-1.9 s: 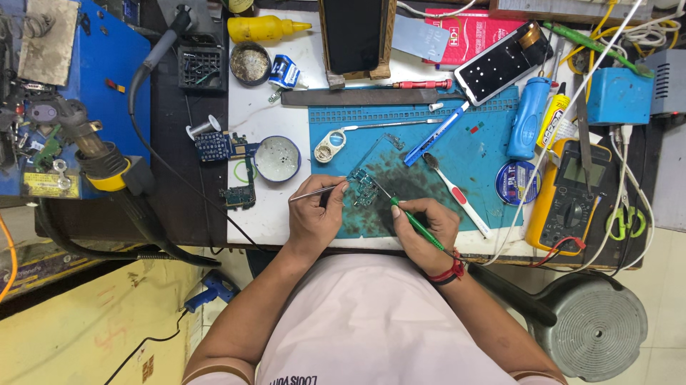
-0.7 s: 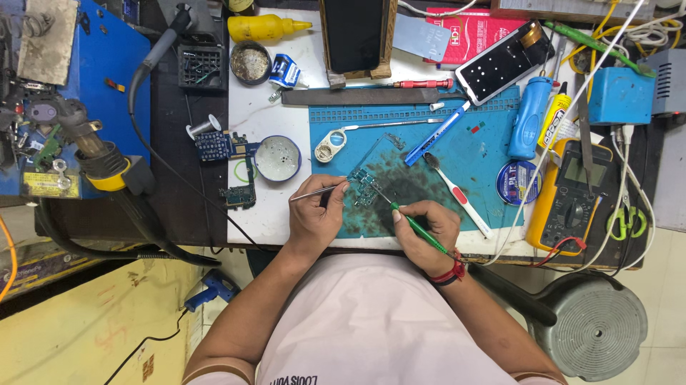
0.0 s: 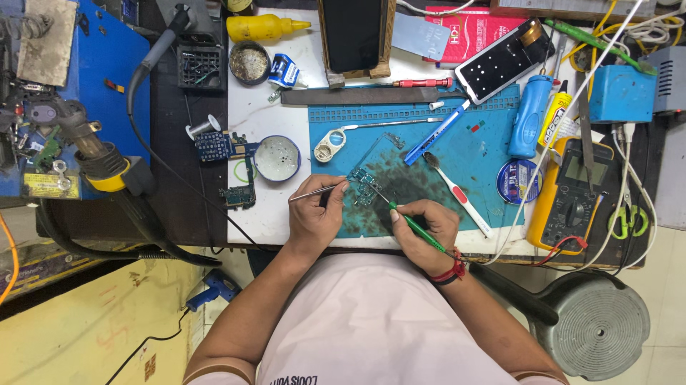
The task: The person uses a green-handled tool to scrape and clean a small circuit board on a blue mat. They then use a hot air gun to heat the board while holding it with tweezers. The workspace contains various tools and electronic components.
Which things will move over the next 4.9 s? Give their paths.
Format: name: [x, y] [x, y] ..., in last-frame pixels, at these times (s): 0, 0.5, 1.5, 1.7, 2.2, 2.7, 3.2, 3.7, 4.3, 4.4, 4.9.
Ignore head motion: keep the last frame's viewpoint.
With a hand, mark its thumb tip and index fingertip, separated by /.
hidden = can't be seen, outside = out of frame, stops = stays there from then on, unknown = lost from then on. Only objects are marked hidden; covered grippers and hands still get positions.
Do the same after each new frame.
green-handled soldering iron: [409, 221] [407, 220] [413, 211] [416, 211] [412, 184] [406, 177] [412, 185] [414, 219] stops
metal tweezers: [318, 191] [317, 191] [316, 191] [315, 191] [303, 195] [298, 194] [312, 190] [320, 192] stops
red and white toothbrush: [459, 192] [459, 192] [459, 192] [459, 192] [476, 194] [470, 190] stops
blue pen-shaped tool: [437, 133] [437, 133] [437, 133] [437, 133] [454, 136] [447, 134] stops
left hand: [346, 184]/[343, 180] [346, 184]/[343, 180] [345, 183]/[342, 180] [345, 184]/[341, 181] [333, 188]/[330, 183] [324, 185]/[322, 180] [341, 185]/[338, 180] [348, 186]/[343, 180] stops
right hand: [396, 210]/[401, 209] [394, 210]/[398, 209] [401, 204]/[405, 197] [399, 204]/[400, 187] [402, 185]/[401, 156] [390, 177]/[392, 152] [394, 184]/[407, 153] [401, 210]/[403, 203] stops

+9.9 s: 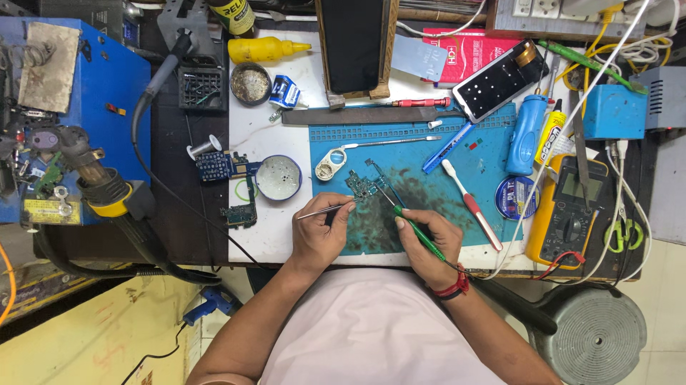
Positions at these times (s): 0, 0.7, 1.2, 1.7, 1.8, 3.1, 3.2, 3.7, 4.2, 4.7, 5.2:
metal tweezers: [326, 210] [326, 209] [325, 209] [324, 209] [324, 209] [324, 209] [324, 209] [324, 209] [325, 209] [328, 199] [332, 197]
left hand: [353, 204]/[348, 200] [352, 203]/[348, 200] [352, 203]/[348, 200] [353, 204]/[347, 199] [353, 204]/[347, 199] [352, 203]/[347, 198] [352, 203]/[347, 199] [352, 203]/[347, 199] [353, 203]/[349, 199] [358, 196]/[354, 191] [360, 192]/[355, 188]

